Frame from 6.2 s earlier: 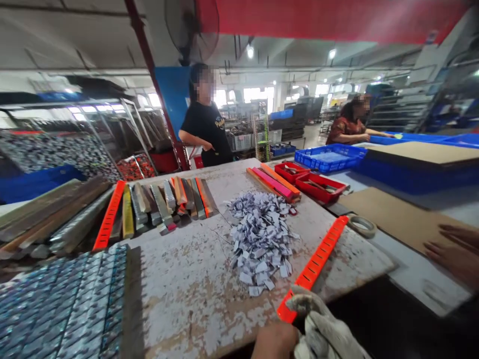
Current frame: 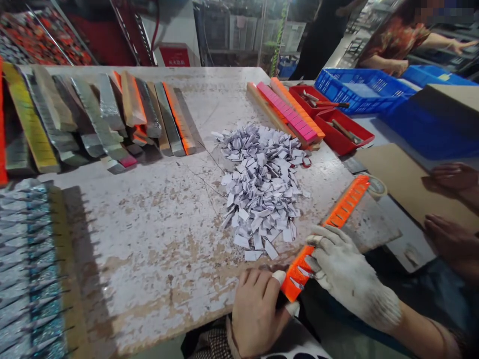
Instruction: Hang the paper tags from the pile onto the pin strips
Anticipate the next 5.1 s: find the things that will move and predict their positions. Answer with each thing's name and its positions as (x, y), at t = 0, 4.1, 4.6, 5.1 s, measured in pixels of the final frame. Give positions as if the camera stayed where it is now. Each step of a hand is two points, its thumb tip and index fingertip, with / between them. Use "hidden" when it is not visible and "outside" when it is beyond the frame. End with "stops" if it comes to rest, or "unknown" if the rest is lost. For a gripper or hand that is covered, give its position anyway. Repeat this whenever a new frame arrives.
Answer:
orange slotted pin strip: (331, 228) hidden hidden (340, 263)

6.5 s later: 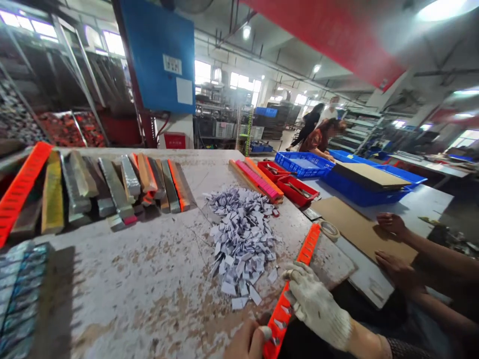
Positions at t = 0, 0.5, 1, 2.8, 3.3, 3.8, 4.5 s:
orange slotted pin strip: (296, 279) (297, 277) (303, 265) (322, 258) (324, 266) (306, 285) (299, 290)
small white paper tag: (275, 342) (275, 325) hidden hidden hidden hidden outside
small white paper tag: (285, 310) hidden hidden hidden hidden hidden (288, 331)
small white paper tag: (290, 297) hidden hidden hidden hidden hidden (293, 314)
small white paper tag: hidden hidden (267, 290) hidden hidden (320, 303) (297, 303)
right hand: (291, 289)/(282, 285) (290, 290)/(280, 293) (293, 292)/(292, 294) (413, 251)/(396, 238) (338, 297)/(327, 272) (326, 298)/(323, 310) (296, 293)/(289, 296)

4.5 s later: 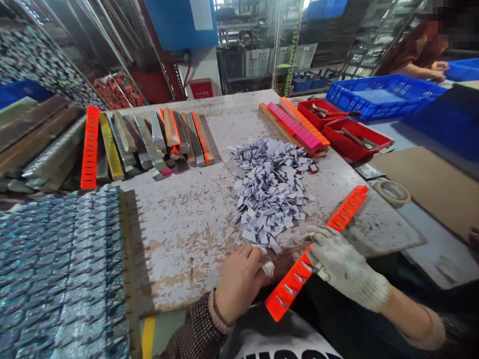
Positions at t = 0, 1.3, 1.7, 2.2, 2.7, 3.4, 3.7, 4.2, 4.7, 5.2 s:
orange slotted pin strip: (320, 249) (312, 261) (308, 260) (311, 250) (296, 265) (301, 269) (294, 267) (301, 256) (301, 262) (306, 260)
small white paper tag: (281, 301) hidden hidden hidden (246, 318) (247, 319) (247, 320) (250, 316) (254, 312) (254, 316)
small white paper tag: (299, 278) hidden hidden hidden (271, 295) (271, 295) (271, 296) (274, 292) stops
small white paper tag: (308, 267) hidden (293, 275) (286, 283) (281, 284) hidden hidden hidden (287, 280) (287, 281)
small white paper tag: (314, 259) hidden (303, 265) (294, 273) (290, 273) (289, 273) (288, 272) (279, 281) (295, 269) (296, 271)
small white paper tag: (260, 249) (308, 251) (312, 256) (302, 261) (298, 264) (298, 264) (298, 263) (289, 270) (303, 261) (304, 261)
small white paper tag: hidden hidden hidden hidden (256, 246) (303, 249) (308, 253) (298, 260) (310, 253) (313, 254)
left hand: (260, 268)/(261, 264) (294, 267)/(305, 258) (287, 282)/(282, 265) (261, 316)/(276, 291) (251, 257)/(253, 252) (293, 262)/(293, 264) (275, 272)/(269, 270) (275, 317)/(272, 295) (245, 252)/(251, 245) (242, 251)/(250, 251)
right hand: (315, 251)/(307, 252) (317, 254)/(312, 251) (323, 249)/(323, 252) (310, 248)/(303, 250) (311, 258)/(314, 263) (310, 244)/(304, 244) (319, 248)/(318, 249) (306, 248)/(301, 250) (329, 246)/(327, 244) (332, 254)/(333, 253)

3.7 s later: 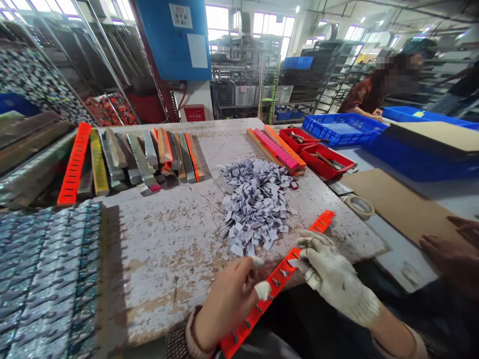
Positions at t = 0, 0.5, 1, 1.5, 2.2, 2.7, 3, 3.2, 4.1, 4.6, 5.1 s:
orange slotted pin strip: (281, 277) (287, 267) (288, 273) (292, 270) (290, 270) (291, 269) (289, 276) (273, 283) (271, 282) (276, 279) (274, 287)
small white paper tag: (235, 338) (239, 335) (243, 333) (243, 335) (242, 336) (242, 337) (242, 338) (214, 353) (213, 349) hidden hidden
small white paper tag: (259, 309) (263, 307) (266, 305) (266, 306) (266, 308) (265, 309) (265, 310) (243, 323) (241, 319) hidden hidden
small white paper tag: hidden hidden (275, 293) (275, 294) (276, 295) (276, 296) (276, 297) (254, 309) (252, 306) hidden hidden
small white paper tag: (275, 283) (268, 294) (282, 281) (283, 282) (283, 281) (283, 284) (284, 285) (264, 296) (262, 293) hidden hidden
small white paper tag: (284, 273) (277, 282) (289, 272) (290, 271) (290, 271) (283, 281) (291, 275) (273, 285) (272, 282) hidden hidden
small white paper tag: (293, 263) (285, 272) (296, 263) (297, 263) (297, 262) (290, 271) (297, 266) (280, 275) (279, 272) (281, 273) hidden
small white paper tag: hidden hidden (238, 248) (239, 251) (305, 256) (298, 262) (302, 258) (286, 266) (286, 264) (288, 264) (282, 279)
small white paper tag: hidden hidden hidden hidden hidden hidden hidden (248, 222) (273, 245) (296, 256) (289, 269)
left hand: (263, 284)/(257, 282) (264, 334)/(261, 309) (234, 266)/(240, 259) (231, 266)/(239, 265) (279, 298)/(276, 284) (279, 309)/(275, 292) (260, 269)/(259, 264) (248, 237)/(251, 222) (266, 256)/(269, 260) (272, 293)/(271, 279) (281, 294)/(272, 285)
right hand: (303, 257)/(302, 258) (292, 258)/(287, 261) (311, 255)/(310, 253) (313, 262)/(315, 261) (313, 251)/(316, 256) (306, 250)/(302, 254) (305, 254)/(297, 254) (287, 263)/(290, 268) (289, 245)/(286, 248) (301, 253)/(298, 252) (296, 255)/(293, 257)

